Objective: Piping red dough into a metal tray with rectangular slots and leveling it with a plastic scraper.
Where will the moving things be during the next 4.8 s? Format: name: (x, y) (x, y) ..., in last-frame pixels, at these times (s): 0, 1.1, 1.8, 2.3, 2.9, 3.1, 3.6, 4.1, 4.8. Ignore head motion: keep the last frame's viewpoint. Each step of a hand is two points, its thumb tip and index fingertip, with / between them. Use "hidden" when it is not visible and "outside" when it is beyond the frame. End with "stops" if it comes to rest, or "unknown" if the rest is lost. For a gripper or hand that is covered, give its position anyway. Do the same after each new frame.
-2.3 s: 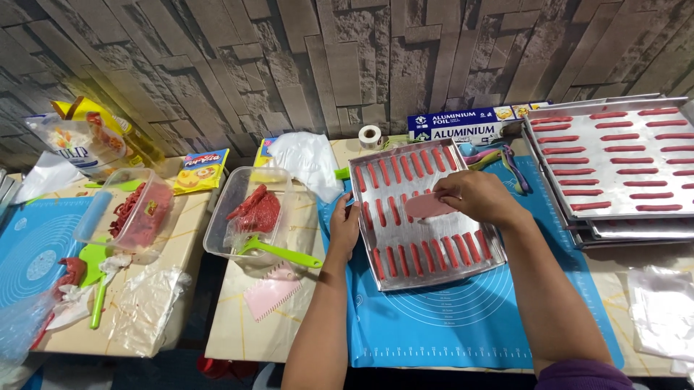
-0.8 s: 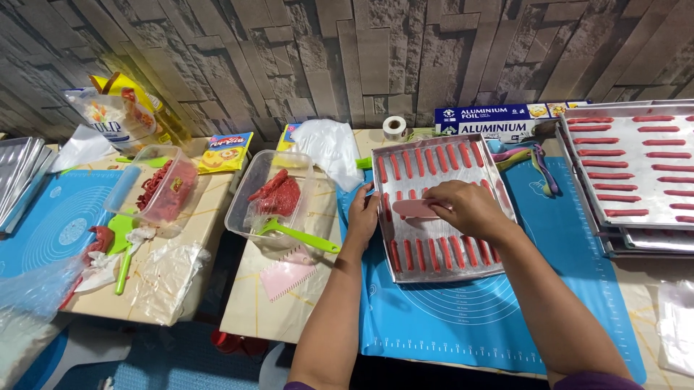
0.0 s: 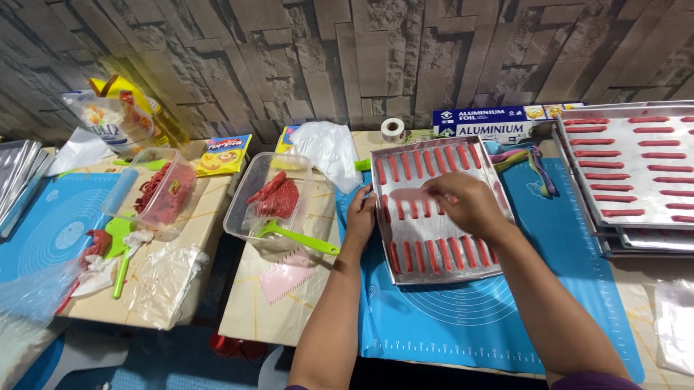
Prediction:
pink rounded plastic scraper: (412, 195) (448, 179) (426, 188) (409, 187) (459, 168) (454, 167) (454, 163) (437, 170) (416, 173)
right hand: (434, 196)/(423, 187) (472, 176)/(457, 171) (449, 184)/(432, 181) (435, 184)/(419, 184) (483, 162)/(471, 156) (474, 159)/(466, 155) (475, 159)/(465, 155) (458, 163)/(447, 160) (434, 165)/(423, 163)

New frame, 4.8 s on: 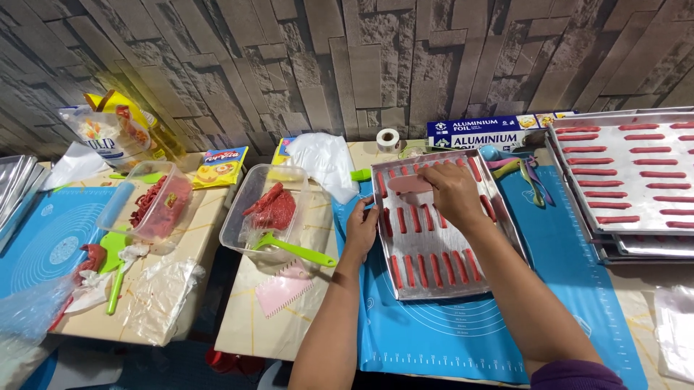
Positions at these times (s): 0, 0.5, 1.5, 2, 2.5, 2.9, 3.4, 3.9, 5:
pink rounded plastic scraper: (411, 184) (398, 188) (419, 171) (399, 183) (402, 190) (404, 194) (485, 180) (487, 184) (493, 209)
right hand: (429, 176)/(418, 174) (420, 178)/(407, 179) (432, 177)/(435, 172) (417, 187)/(410, 178) (426, 197)/(414, 186) (418, 195)/(415, 193) (500, 185)/(496, 174) (511, 191)/(497, 179) (516, 211)/(508, 193)

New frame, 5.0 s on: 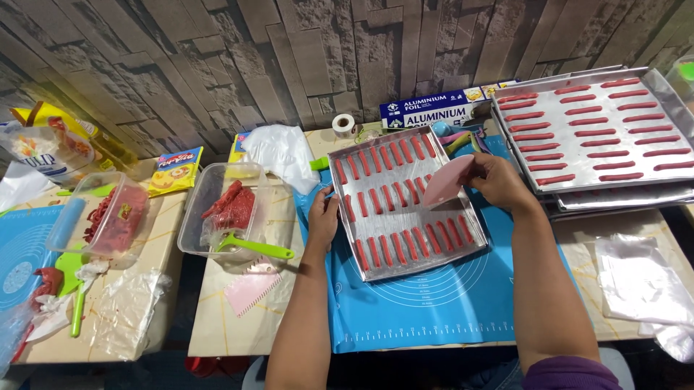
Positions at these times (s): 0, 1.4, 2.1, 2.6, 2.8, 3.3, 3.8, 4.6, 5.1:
pink rounded plastic scraper: (447, 181) (367, 216) (381, 223) (436, 199) (438, 196) (443, 217) (441, 220) (424, 231) (409, 235)
metal tray with red dough strips: (404, 202) (404, 202) (404, 202) (388, 198) (383, 194) stops
left hand: (341, 195)/(340, 187) (337, 194)/(338, 185) (339, 195)/(338, 186) (322, 196)/(314, 181) (316, 196)/(309, 182) (315, 195)/(309, 182) stops
right hand: (468, 181)/(459, 164) (384, 217)/(381, 211) (402, 220)/(387, 211) (461, 203)/(444, 188) (464, 202)/(445, 187) (466, 217)/(449, 205) (460, 223)/(445, 207) (442, 236)/(423, 219) (428, 240)/(407, 218)

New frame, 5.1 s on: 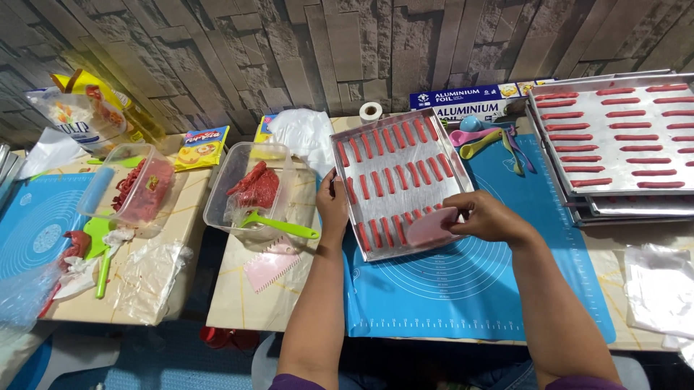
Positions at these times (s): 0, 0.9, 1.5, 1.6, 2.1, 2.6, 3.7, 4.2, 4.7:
pink rounded plastic scraper: (430, 226) (405, 234) (397, 236) (394, 242) (392, 242) (399, 235) (481, 177) (504, 167) (499, 171)
left hand: (340, 180)/(338, 169) (340, 179)/(338, 170) (341, 178)/(340, 168) (342, 178)/(340, 169) (341, 178)/(340, 168) (342, 178)/(341, 168) (350, 185)/(338, 166) (368, 241)/(362, 213) (229, 244)/(212, 247)
right hand: (450, 233)/(430, 209) (427, 244)/(406, 226) (414, 249)/(394, 228) (414, 253)/(392, 234) (412, 253)/(394, 238) (419, 246)/(399, 227) (496, 163)/(494, 168) (526, 160)/(518, 165) (510, 159)/(497, 161)

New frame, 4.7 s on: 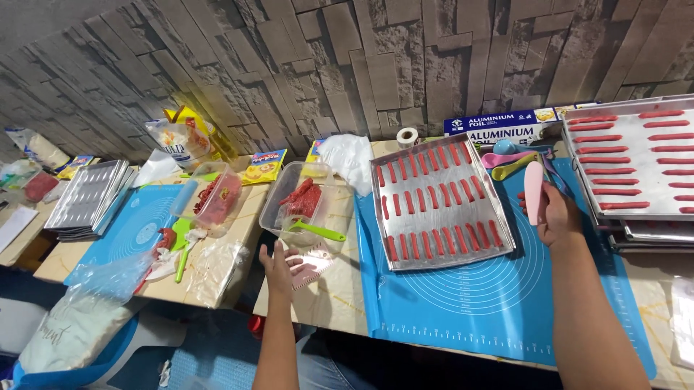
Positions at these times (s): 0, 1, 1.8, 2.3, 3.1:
pink rounded plastic scraper: (534, 193) (527, 194) (518, 200) (516, 201) (501, 218)
metal tray with red dough strips: (439, 203) (439, 203) (439, 203) (439, 203) (363, 238)
clear plastic tub with red dough: (298, 200) (315, 144) (356, 139) (361, 140) (361, 140)
green slotted spatula: (317, 230) (287, 195) (320, 151) (369, 141) (369, 141)
left hand: (276, 243)/(264, 245) (282, 170)/(280, 155) (317, 133)/(314, 127) (333, 175)/(335, 169) (317, 220)/(321, 209)
right hand: (544, 181)/(533, 183) (542, 176)/(536, 186) (529, 185)/(531, 186) (525, 181)/(522, 193) (500, 199)/(501, 209)

